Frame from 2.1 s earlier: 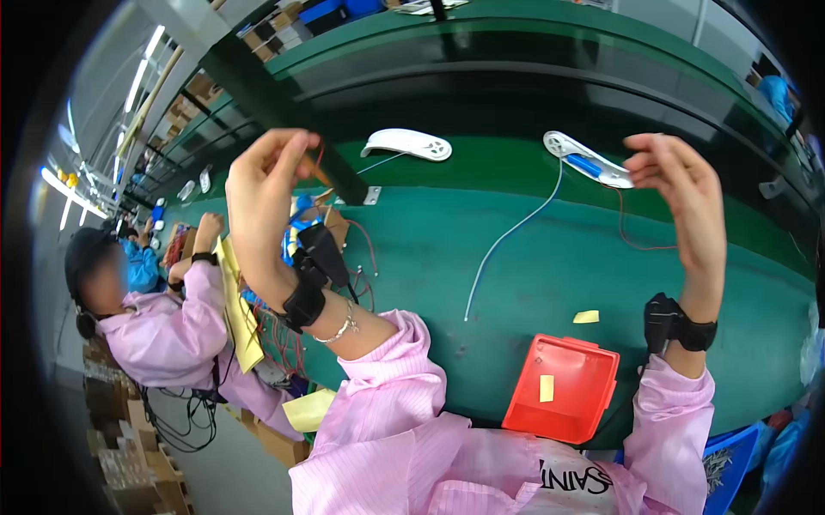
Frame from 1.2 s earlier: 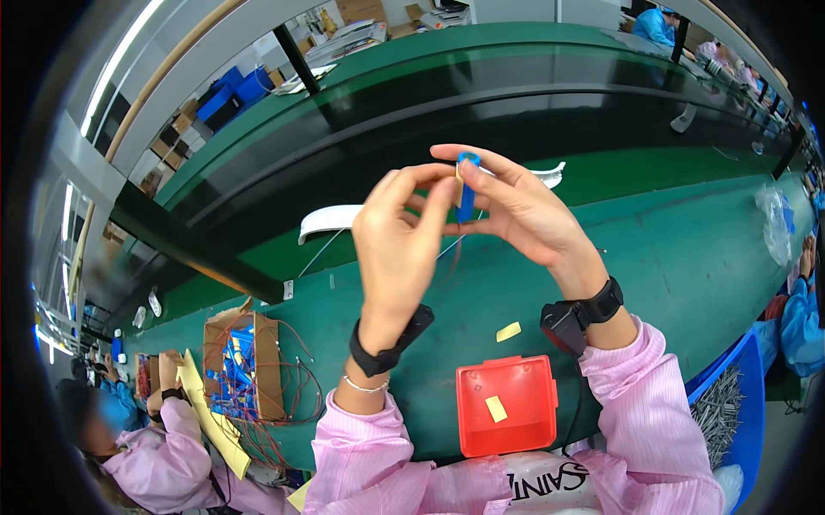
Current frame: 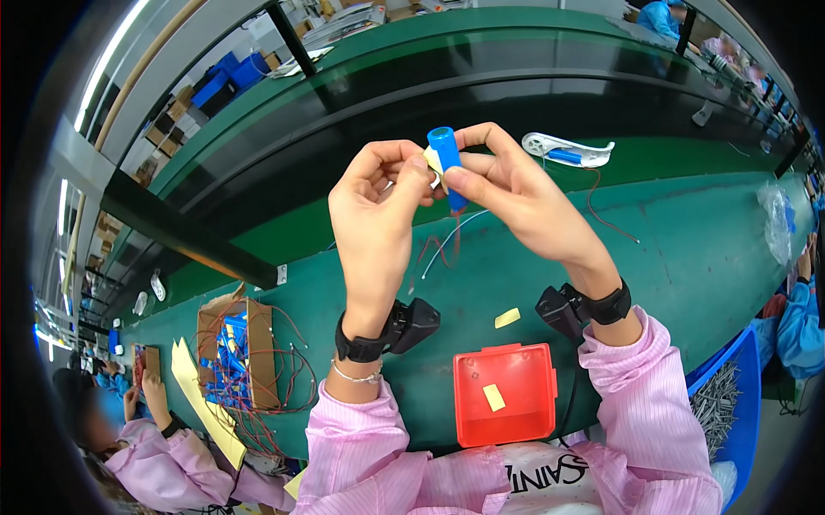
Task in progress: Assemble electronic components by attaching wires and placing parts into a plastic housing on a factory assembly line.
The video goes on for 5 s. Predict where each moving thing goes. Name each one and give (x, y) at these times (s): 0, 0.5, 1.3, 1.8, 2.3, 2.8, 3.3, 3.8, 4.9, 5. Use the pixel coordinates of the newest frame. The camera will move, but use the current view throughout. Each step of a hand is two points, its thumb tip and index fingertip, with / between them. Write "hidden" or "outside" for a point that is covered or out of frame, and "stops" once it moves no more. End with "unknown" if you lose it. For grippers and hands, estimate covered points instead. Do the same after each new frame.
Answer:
blue battery with wires: (447, 165) (572, 80) (612, 78) (514, 106) (534, 105) (518, 104) (547, 142) (388, 147) (409, 196) (409, 196)
white plastic housing: (287, 218) (287, 218) (462, 181) (474, 101) (492, 103) (486, 123) (530, 132) (397, 167) (560, 145) (560, 145)
yellow backing paper: (507, 318) (507, 318) (507, 318) (507, 318) (507, 318) (507, 318) (507, 318) (507, 318) (509, 391) (488, 401)
yellow backing paper: (433, 165) (476, 239) (479, 374) stops
left hand: (423, 158)/(424, 157) (464, 228)/(467, 220) (449, 185)/(440, 177) (430, 122)/(462, 101) (465, 151)/(480, 110) (475, 143)/(475, 120) (502, 162)/(502, 148) (387, 137)/(403, 156) (503, 375)/(501, 361) (497, 373)/(498, 358)
right hand: (453, 174)/(441, 142) (588, 84)/(558, 64) (583, 92)/(559, 73) (484, 131)/(485, 110) (490, 136)/(498, 111) (497, 129)/(517, 88) (513, 117)/(501, 98) (538, 100)/(540, 74) (596, 83)/(574, 67) (591, 85)/(570, 70)

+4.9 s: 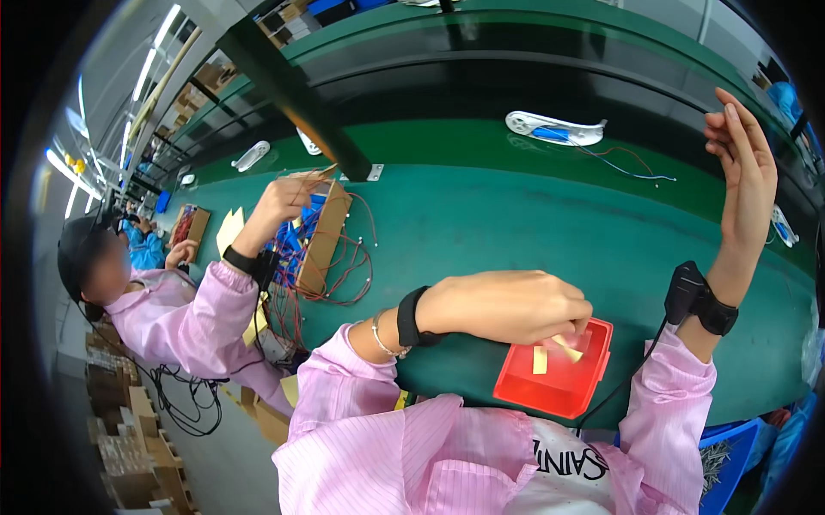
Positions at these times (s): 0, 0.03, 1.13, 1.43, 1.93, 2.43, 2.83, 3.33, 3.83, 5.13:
yellow backing paper: (570, 350) (539, 360) stops
blue battery with wires: hidden hidden (301, 169) (570, 148) (655, 104) (624, 93) (633, 93) (637, 92) (638, 100) (705, 97)
yellow backing paper: hidden hidden hidden (527, 173) (625, 109) (576, 112) (574, 113) (572, 114) (578, 120) (566, 315)
left hand: (569, 333)/(571, 320) (565, 329)/(569, 316) (277, 110)/(280, 102) (460, 43)/(468, 36) (580, 207)/(594, 207) (571, 117)/(571, 106) (569, 116)/(569, 106) (568, 115)/(566, 107) (559, 109)/(556, 104) (577, 285)/(567, 272)
right hand: (729, 112)/(715, 92) (726, 112)/(711, 93) (687, 111)/(668, 99) (574, 174)/(564, 221) (641, 106)/(609, 101) (582, 135)/(584, 109) (587, 136)/(589, 107) (587, 135)/(591, 101) (590, 135)/(587, 103) (702, 102)/(685, 85)

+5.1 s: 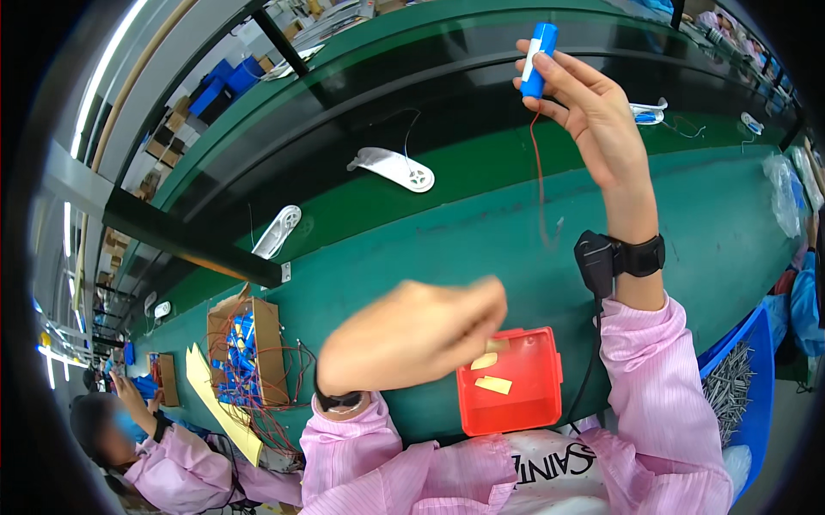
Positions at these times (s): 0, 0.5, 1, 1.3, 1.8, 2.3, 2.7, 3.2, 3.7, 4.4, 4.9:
blue battery with wires: (538, 61) (554, 66) (494, 113) (465, 123) (459, 119) (501, 131) (472, 95) (623, 97) stops
white plastic housing: (393, 167) (430, 161) (437, 111) (446, 107) (446, 113) (502, 129) (481, 119) (682, 101) stops
blue battery with wires: hidden hidden hidden hidden hidden hidden hidden hidden (243, 305) (266, 284) (428, 212)
yellow backing paper: hidden hidden hidden hidden hidden hidden hidden hidden (239, 310) (264, 297) (433, 230)
left hand: (482, 325)/(467, 316) (414, 154)/(409, 135) (420, 127)/(422, 103) (424, 132)/(413, 90) (444, 148)/(413, 104) (495, 157)/(477, 130) (484, 97)/(477, 103) (259, 236)/(255, 245) (247, 316)/(230, 304) (244, 282)/(249, 258) (401, 200)/(407, 179)
right hand: (544, 64)/(523, 54) (544, 71)/(514, 65) (459, 138)/(451, 117) (451, 146)/(451, 123) (454, 145)/(450, 120) (488, 112)/(483, 81) (615, 53)/(658, 40) (598, 59)/(571, 30) (536, 87)/(507, 69) (475, 137)/(455, 126) (432, 222)/(424, 216)

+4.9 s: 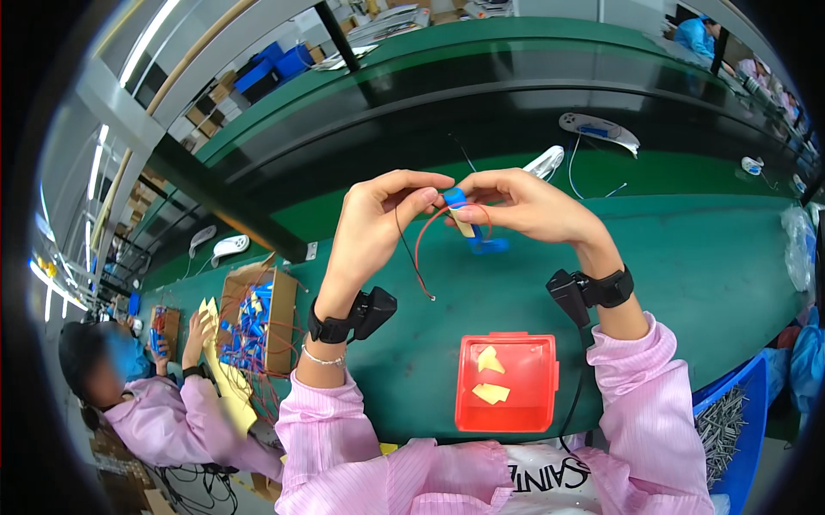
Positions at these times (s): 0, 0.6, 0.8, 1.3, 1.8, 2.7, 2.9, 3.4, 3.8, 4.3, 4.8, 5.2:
blue battery with wires: (459, 211) (548, 125) (531, 115) (539, 162) (520, 131) (635, 86) (726, 118) (778, 186) (751, 143) (503, 134) (473, 153) (462, 152)
white plastic housing: (545, 162) (545, 162) (545, 162) (545, 162) (545, 162) (545, 162) (545, 162) (545, 162) (649, 100) (476, 128) (470, 138) (466, 144)
yellow backing paper: (463, 223) (538, 127) (520, 125) (522, 163) (497, 132) (496, 262) (482, 359) (484, 378) stops
blue battery with wires: (489, 245) (437, 285) (437, 285) (437, 285) (437, 285) (437, 285) (437, 285) (437, 285) (437, 285) hidden hidden hidden
left hand: (437, 196)/(444, 179) (418, 193)/(428, 171) (521, 155)/(512, 126) (499, 151)/(522, 119) (497, 133)/(492, 126) (504, 257)/(494, 248) (493, 346)/(495, 344) (652, 176)/(645, 152) (608, 135)/(607, 117) (480, 157)/(490, 142) (440, 152)/(492, 150) (429, 148)/(492, 160)
right hand: (462, 219)/(455, 214) (562, 129)/(533, 109) (546, 126)/(521, 97) (541, 146)/(511, 149) (522, 138)/(516, 111) (651, 88)/(635, 67) (736, 125)/(732, 109) (787, 195)/(784, 185) (756, 148)/(750, 135) (507, 137)/(499, 119) (478, 162)/(479, 145) (477, 169)/(468, 143)

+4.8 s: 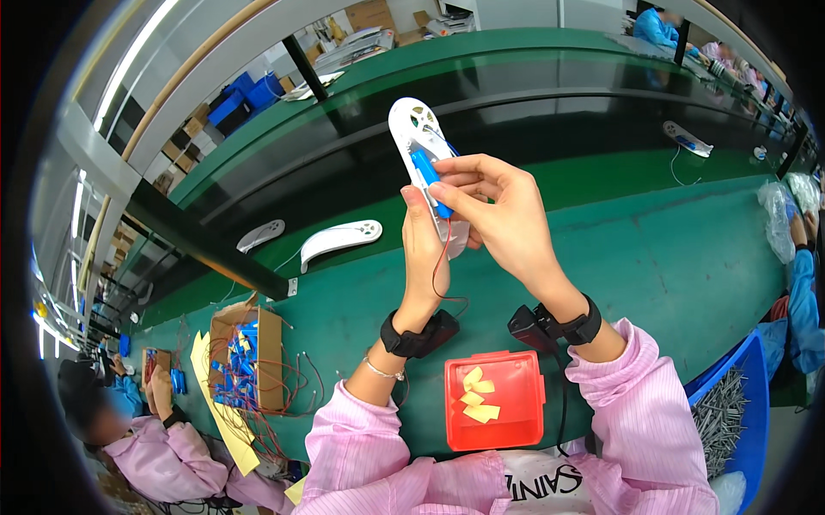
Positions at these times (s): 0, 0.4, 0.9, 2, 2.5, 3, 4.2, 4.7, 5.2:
blue battery with wires: (432, 182) (422, 182) (475, 157) (680, 161) stops
white plastic housing: (428, 167) (426, 172) (499, 158) (678, 156) stops
blue battery with wires: hidden hidden hidden (430, 204) (457, 173) (449, 170) (688, 109) (608, 107) (452, 179)
white plastic housing: (340, 237) (340, 237) (340, 237) (340, 237) (340, 237) (340, 237) (340, 237) (563, 151) (449, 165)
yellow backing paper: hidden hidden hidden (422, 209) (445, 170) (438, 177) (482, 414) stops
left hand: (399, 185)/(453, 175) (389, 182)/(454, 184) (476, 170)/(487, 184) (441, 216)/(418, 203) (442, 182)/(436, 174) (431, 182)/(428, 175) (525, 211)/(507, 223) (537, 141)/(536, 147) (424, 156)/(451, 136)
right hand: (438, 190)/(439, 172) (438, 197)/(428, 172) (480, 143)/(494, 110) (469, 226)/(448, 199) (467, 178)/(455, 164) (459, 180)/(451, 159) (700, 117)/(683, 94) (613, 110)/(600, 100) (459, 189)/(462, 170)

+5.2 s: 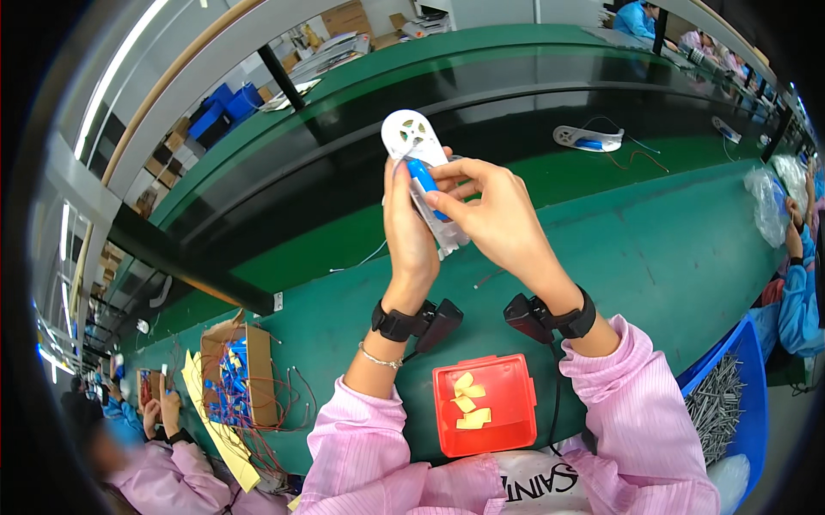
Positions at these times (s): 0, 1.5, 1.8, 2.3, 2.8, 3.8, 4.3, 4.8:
blue battery with wires: (427, 187) (400, 193) (360, 187) (332, 201) (334, 211) stops
white plastic housing: (421, 174) (401, 176) (379, 200) (344, 210) (367, 208) stops
white plastic housing: (314, 219) (314, 219) (314, 219) (526, 152) (415, 270) (452, 312) stops
blue battery with wires: hidden hidden hidden hidden hidden hidden (384, 239) (424, 228)
left hand: (398, 165)/(425, 142) (397, 169)/(395, 148) (360, 170)/(366, 175) (321, 196)/(327, 194) (344, 222)/(351, 222) (239, 351)/(233, 339) (362, 257)/(390, 236) (403, 228)/(398, 223)
right hand: (435, 196)/(437, 177) (421, 220)/(413, 190) (485, 160)/(484, 140) (522, 151)/(515, 146) (469, 261)/(457, 249) (440, 299)/(428, 293) (393, 257)/(366, 225) (423, 239)/(416, 200)

